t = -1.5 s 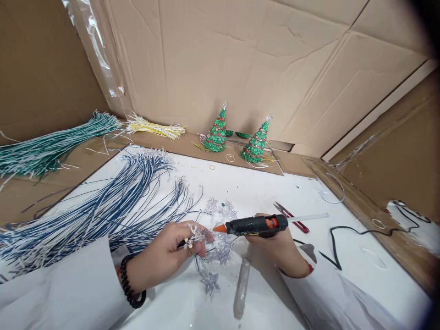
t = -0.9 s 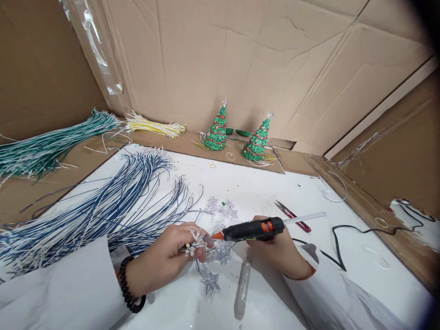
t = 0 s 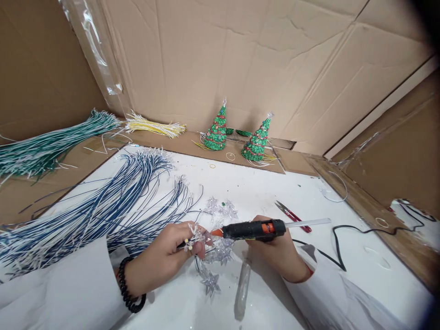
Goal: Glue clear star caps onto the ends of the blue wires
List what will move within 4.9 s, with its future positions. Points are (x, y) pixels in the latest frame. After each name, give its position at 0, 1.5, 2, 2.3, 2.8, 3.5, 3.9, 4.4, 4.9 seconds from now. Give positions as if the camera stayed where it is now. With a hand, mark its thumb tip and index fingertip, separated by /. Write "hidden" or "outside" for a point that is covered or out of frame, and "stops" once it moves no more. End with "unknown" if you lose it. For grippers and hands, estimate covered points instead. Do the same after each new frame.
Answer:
black and orange hot glue gun: (256, 230) (272, 200) stops
small bunch of blue and white wires: (190, 241) (187, 233) (189, 235) (188, 234) (187, 224) (186, 232) (188, 236) (187, 242) (187, 244)
clear star cap: (206, 239) (203, 234) (205, 237) (207, 243) (218, 228) (218, 229) (214, 234) (211, 239) (210, 241)
left hand: (207, 243)/(203, 261) (205, 236)/(200, 257) (207, 244)/(196, 266) (205, 239)/(197, 261) (199, 228)/(202, 233) (209, 237)/(196, 250) (208, 239)/(197, 257) (209, 244)/(196, 259) (209, 245)/(196, 260)
right hand: (248, 238)/(255, 238) (284, 262)/(284, 259) (210, 244)/(201, 236) (212, 248)/(211, 244) (218, 230)/(211, 223) (220, 232)/(211, 223) (217, 237)/(206, 224) (216, 240)/(206, 245) (215, 241)/(207, 251)

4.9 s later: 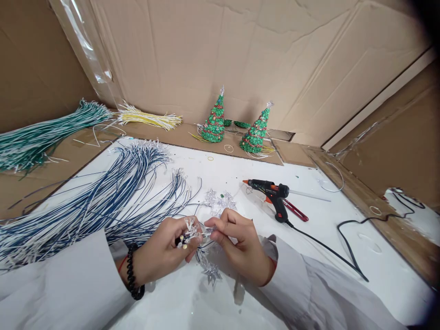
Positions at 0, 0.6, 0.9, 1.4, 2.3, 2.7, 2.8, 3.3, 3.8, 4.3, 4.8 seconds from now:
black and orange hot glue gun: (270, 190) (270, 190) (270, 190) (270, 190) (266, 184) (246, 194) (246, 193) (253, 195) (235, 193) (293, 168) (287, 170)
small bunch of blue and white wires: (186, 236) (185, 237) (185, 236) (180, 214) (183, 210) (184, 218) (184, 219) (183, 222) (190, 235) (189, 222) (189, 221)
clear star cap: (208, 232) (208, 233) (207, 235) (225, 225) hidden hidden hidden hidden hidden hidden hidden
left hand: (208, 236)/(195, 251) (207, 237)/(194, 250) (206, 235)/(195, 249) (195, 217)/(199, 226) (193, 213)/(197, 227) (200, 220)/(202, 238) (200, 220)/(201, 237) (201, 225)/(200, 243) (208, 240)/(209, 257) (201, 225)/(198, 246) (201, 224)/(199, 244)
right hand: (214, 232)/(206, 242) (213, 233)/(206, 245) (214, 235)/(202, 231) (231, 219)/(228, 228) (264, 199)/(258, 196) (244, 209)/(238, 215) (242, 208)/(236, 214) (246, 205)/(246, 211) (232, 199)/(227, 206) (283, 174)/(286, 175) (280, 177)/(281, 171)

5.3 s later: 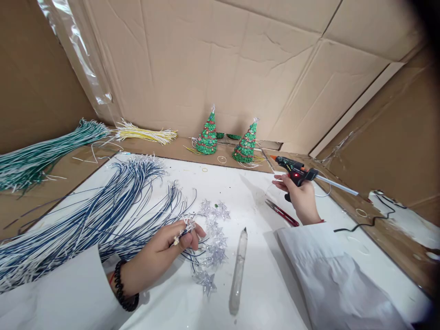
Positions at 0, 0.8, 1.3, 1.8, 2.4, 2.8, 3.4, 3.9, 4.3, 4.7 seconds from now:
black and orange hot glue gun: (294, 170) (294, 173) (237, 198) (236, 202) (228, 211) (247, 204) (244, 221) (243, 223) (241, 228) (239, 245)
small bunch of blue and white wires: (184, 232) (183, 232) (183, 233) (186, 234) (182, 230) (177, 231) (178, 233) (177, 233) (175, 229) (174, 227)
clear star cap: hidden (222, 211) (222, 212) (214, 222) (203, 227) (195, 223) (197, 227) (197, 229) (196, 227) (195, 226)
translucent pen-shaped tool: (239, 272) (239, 272) (239, 272) (246, 278) (247, 286) (247, 276) stops
left hand: (195, 234)/(195, 252) (196, 234)/(195, 251) (196, 234)/(196, 252) (198, 235)/(199, 251) (196, 234)/(196, 249) (194, 231)/(197, 245) (192, 233)/(196, 248) (191, 233)/(195, 250) (191, 229)/(192, 246) (189, 226)/(187, 244)
right hand: (281, 175)/(280, 176) (278, 180)/(277, 178) (226, 217)/(229, 208) (219, 222)/(222, 219) (211, 228)/(213, 226) (234, 221)/(240, 221) (238, 233)/(242, 231) (241, 235)/(239, 231) (239, 235)/(244, 238) (236, 232)/(239, 242)

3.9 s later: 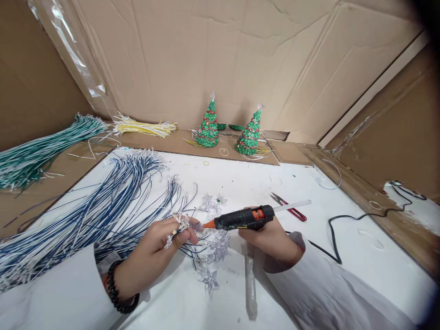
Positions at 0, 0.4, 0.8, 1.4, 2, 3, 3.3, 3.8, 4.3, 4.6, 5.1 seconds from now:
black and orange hot glue gun: (245, 219) (244, 225) (242, 244) (239, 223) (256, 190) stops
small bunch of blue and white wires: (176, 230) (174, 226) (172, 224) (172, 223) (174, 227) (172, 228) (178, 237) (173, 220) (180, 241) (180, 242) (182, 233)
clear star cap: (195, 227) (194, 225) (193, 224) (192, 223) (195, 229) (191, 236) (196, 245) (220, 221) (213, 221) (209, 228) (213, 228)
left hand: (190, 230)/(195, 247) (190, 226)/(192, 244) (188, 223)/(187, 241) (191, 219)/(187, 239) (194, 225)/(191, 245) (190, 229)/(184, 258) (196, 234)/(190, 259) (187, 222)/(186, 238) (197, 243)/(193, 265) (197, 244)/(190, 266) (198, 236)/(191, 245)
right hand: (244, 231)/(241, 227) (241, 231)/(247, 235) (238, 229)/(242, 239) (241, 220)/(241, 221) (252, 197)/(253, 198) (198, 249)/(190, 228) (200, 250)/(203, 242) (216, 224)/(221, 219) (218, 218)/(207, 216) (213, 222)/(200, 223) (209, 232)/(207, 220)

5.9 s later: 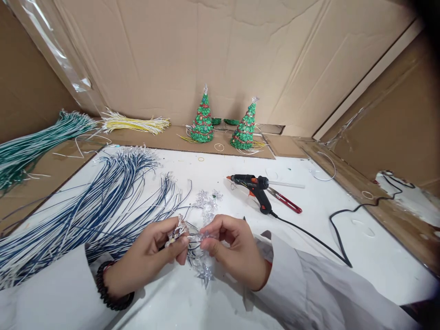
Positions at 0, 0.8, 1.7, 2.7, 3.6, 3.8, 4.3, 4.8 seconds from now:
small bunch of blue and white wires: (176, 234) (177, 236) (167, 238) (169, 220) (171, 226) (174, 233) (163, 223) (164, 219)
clear star cap: (204, 237) (203, 239) (202, 235) (214, 244) hidden hidden hidden hidden
clear star cap: hidden hidden hidden hidden (204, 219) (193, 233) (185, 218) (182, 218)
left hand: (192, 238)/(183, 253) (193, 241)/(181, 259) (192, 240)/(179, 262) (183, 221)/(188, 232) (193, 229)/(192, 227) (195, 235)/(191, 240) (183, 220)/(185, 223) (181, 214)/(179, 228)
right hand: (198, 242)/(203, 238) (198, 245)/(206, 245) (197, 240)/(205, 237) (207, 247)/(217, 251) (213, 216)/(201, 213) (201, 234)/(187, 226) (240, 205)/(238, 214) (252, 195)/(262, 188)

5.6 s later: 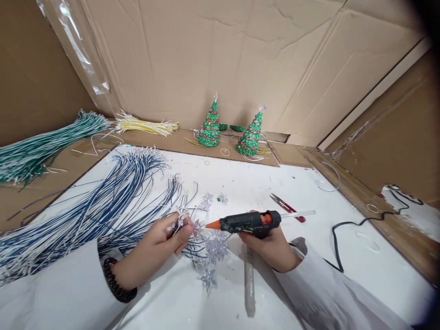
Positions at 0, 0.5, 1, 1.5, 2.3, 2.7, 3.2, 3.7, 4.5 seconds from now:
black and orange hot glue gun: (249, 223) (248, 224) (249, 224) (249, 230) (263, 200) stops
clear star cap: (197, 227) (200, 231) (200, 233) (198, 231) (199, 233) (202, 237) (210, 236) (219, 226) (218, 224)
left hand: (197, 226)/(189, 238) (198, 230)/(190, 240) (198, 230)/(191, 241) (198, 231)/(188, 244) (199, 231)/(197, 237) (200, 235)/(198, 242) (192, 224)/(193, 228) (192, 223)/(189, 235) (192, 220)/(191, 228)
right hand: (239, 231)/(244, 228) (243, 234)/(246, 222) (247, 235)/(246, 229) (244, 237)/(251, 238) (259, 211)/(263, 205) (245, 276)/(243, 254) (210, 243)/(213, 236) (218, 235)/(218, 227) (219, 228)/(214, 221)

